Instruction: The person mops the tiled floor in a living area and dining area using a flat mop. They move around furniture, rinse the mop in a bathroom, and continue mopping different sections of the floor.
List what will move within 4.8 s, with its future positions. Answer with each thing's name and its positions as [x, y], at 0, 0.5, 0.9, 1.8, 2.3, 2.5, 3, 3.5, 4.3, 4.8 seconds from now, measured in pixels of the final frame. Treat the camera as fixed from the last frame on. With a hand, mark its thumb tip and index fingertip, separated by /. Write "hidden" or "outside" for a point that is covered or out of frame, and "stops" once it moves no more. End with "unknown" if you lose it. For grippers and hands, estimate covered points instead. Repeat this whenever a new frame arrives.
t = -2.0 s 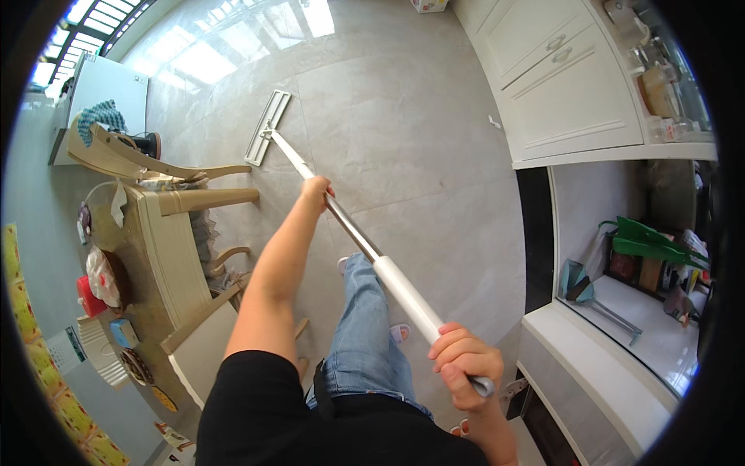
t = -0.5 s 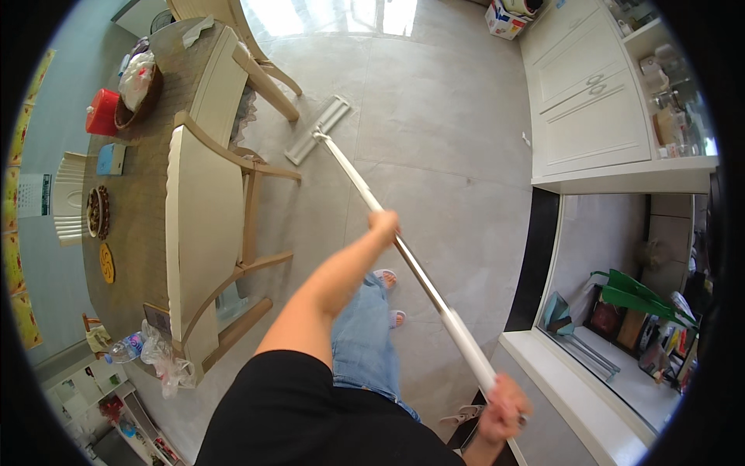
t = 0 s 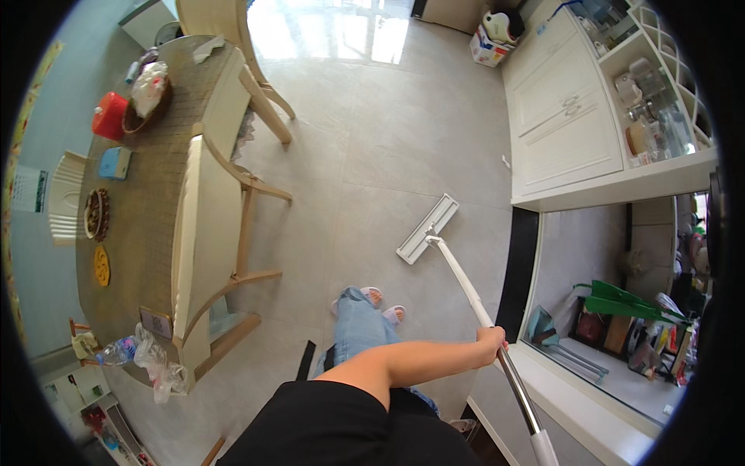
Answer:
white flat mop with steel pole: [484, 323] [429, 239] [306, 121] [357, 139] [483, 299] [478, 308] [361, 306] [434, 311] [513, 344] [470, 296]
left hand: [501, 334]/[499, 334] [395, 219]/[386, 228] [293, 137]/[286, 143] [353, 153]/[352, 156] [497, 302]/[497, 302] [497, 313]/[495, 314] [344, 273]/[341, 277] [412, 288]/[412, 287] [494, 316]/[494, 315] [440, 257]/[438, 258]
right hand: outside [612, 392]/[620, 384] [418, 129]/[440, 133] [557, 135]/[579, 150] unknown

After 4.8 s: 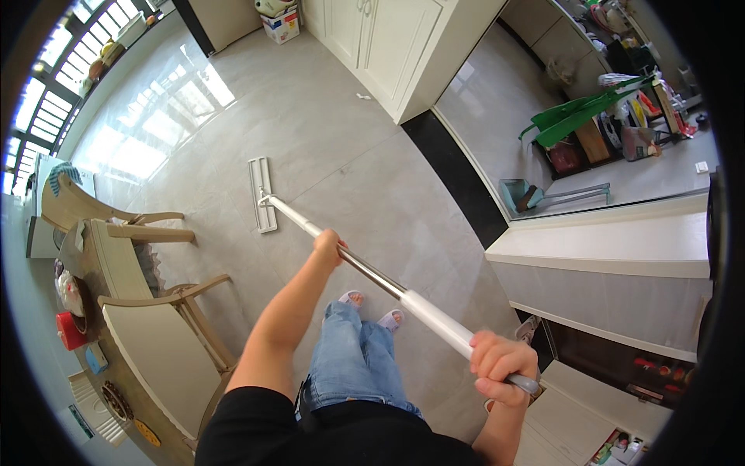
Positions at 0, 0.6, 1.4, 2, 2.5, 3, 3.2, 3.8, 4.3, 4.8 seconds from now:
white flat mop with steel pole: [352, 260] [463, 335] [388, 173] [407, 262] [411, 331] [488, 221] [476, 184] [473, 185] [461, 275] [494, 222]
left hand: [336, 235]/[337, 237] [444, 305]/[445, 308] [377, 175]/[375, 179] [397, 259]/[394, 261] [411, 312]/[404, 311] [476, 219]/[471, 212] [465, 186]/[460, 178] [468, 194]/[465, 194] [442, 278]/[433, 274] [473, 216]/[472, 214]
right hand: [481, 387]/[496, 386] [554, 442]/[554, 447] [502, 286]/[505, 297] [463, 423]/[461, 439] outside [511, 391]/[509, 402] [501, 295]/[508, 307] [530, 266]/[523, 277] outside [536, 373]/[536, 378]

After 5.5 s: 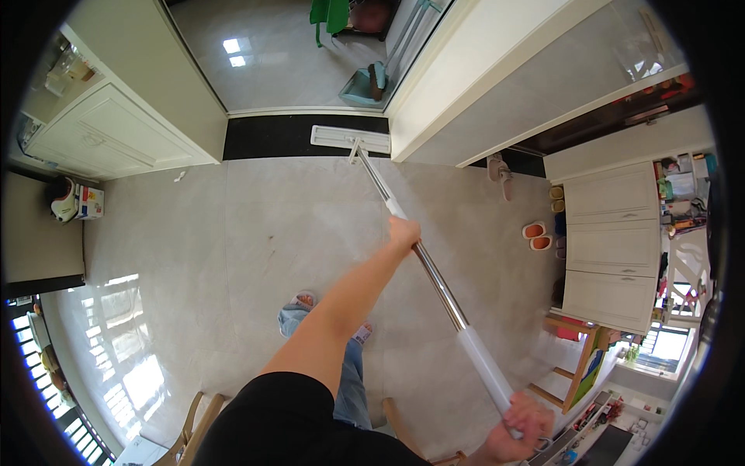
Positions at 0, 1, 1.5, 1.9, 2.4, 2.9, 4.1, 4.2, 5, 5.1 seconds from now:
white flat mop with steel pole: [420, 253] [348, 391] [236, 344] [383, 362] [519, 371] [531, 367] [540, 299] [547, 312] [526, 324] [531, 306]
left hand: [412, 225]/[405, 224] [359, 347]/[350, 344] [241, 301]/[242, 301] [350, 316]/[351, 315] [478, 336]/[479, 334] [496, 337]/[494, 335] [483, 271]/[483, 266] [490, 281]/[488, 279] [472, 297]/[469, 299] [471, 271]/[470, 274]

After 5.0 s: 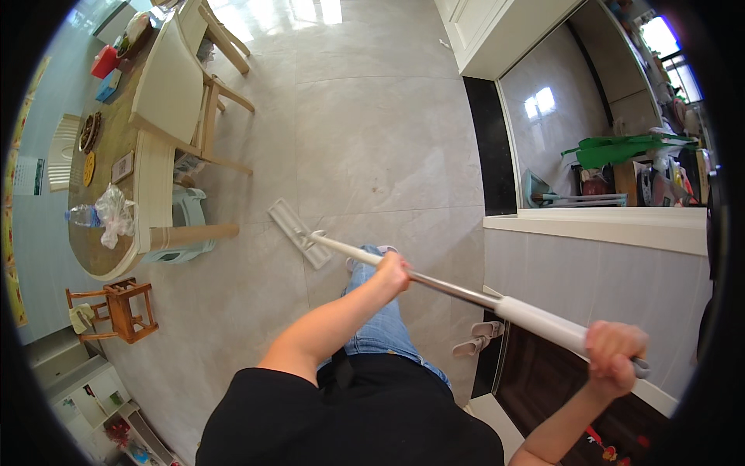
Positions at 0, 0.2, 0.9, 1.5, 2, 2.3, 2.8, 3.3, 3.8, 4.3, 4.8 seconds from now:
white flat mop with steel pole: [420, 280] [467, 248] [468, 219] [455, 210] [466, 338] [442, 395] [415, 418] [476, 432] [507, 376] [487, 393] [455, 402]
left hand: [403, 260]/[399, 259] [446, 236]/[443, 236] [468, 190]/[458, 192] [420, 199]/[420, 202] [454, 307]/[443, 304] [442, 363]/[432, 357] [421, 388]/[413, 379] [466, 392]/[465, 387] [493, 346]/[492, 344] [472, 364]/[469, 361] [436, 368]/[432, 362]
right hand: [617, 363]/[616, 375] [672, 341]/[668, 357] unknown

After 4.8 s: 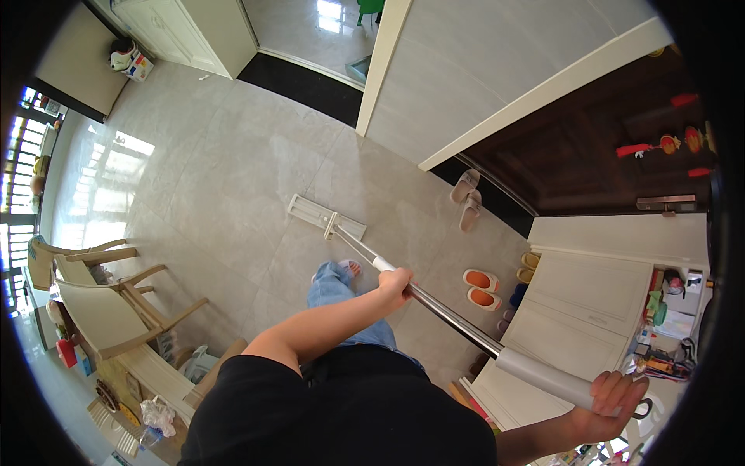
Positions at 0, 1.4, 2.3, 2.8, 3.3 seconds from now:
white flat mop with steel pole: [418, 294] [445, 349] [425, 302] [406, 312] [461, 299]
left hand: [410, 273]/[406, 273] [432, 286]/[431, 293] [420, 259]/[415, 262] [403, 271]/[400, 272] [442, 273]/[444, 272]
right hand: [640, 387]/[624, 400] [603, 446]/[609, 433] [628, 400]/[637, 386] [622, 425]/[632, 409] [613, 394]/[619, 389]

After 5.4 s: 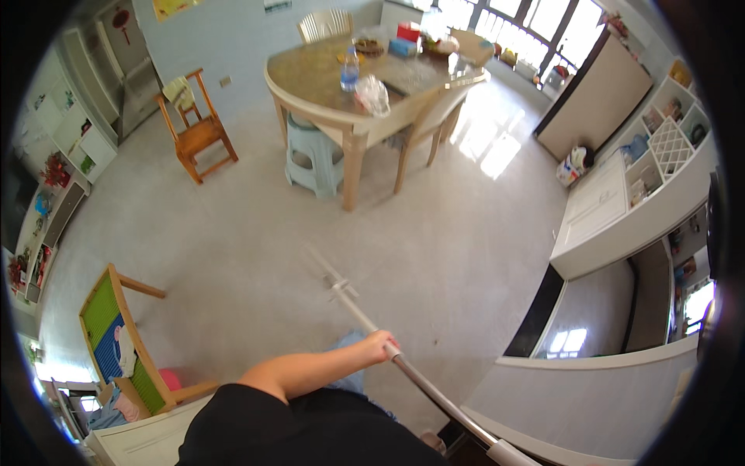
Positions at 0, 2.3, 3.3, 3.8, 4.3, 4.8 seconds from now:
white flat mop with steel pole: [399, 360] [130, 136] [129, 93] [143, 72] [159, 59] [192, 46]
left hand: [393, 339]/[393, 338] [100, 200]/[100, 201] [100, 134]/[101, 135] [115, 133]/[115, 134] [140, 87]/[139, 89] [170, 60]/[169, 62]

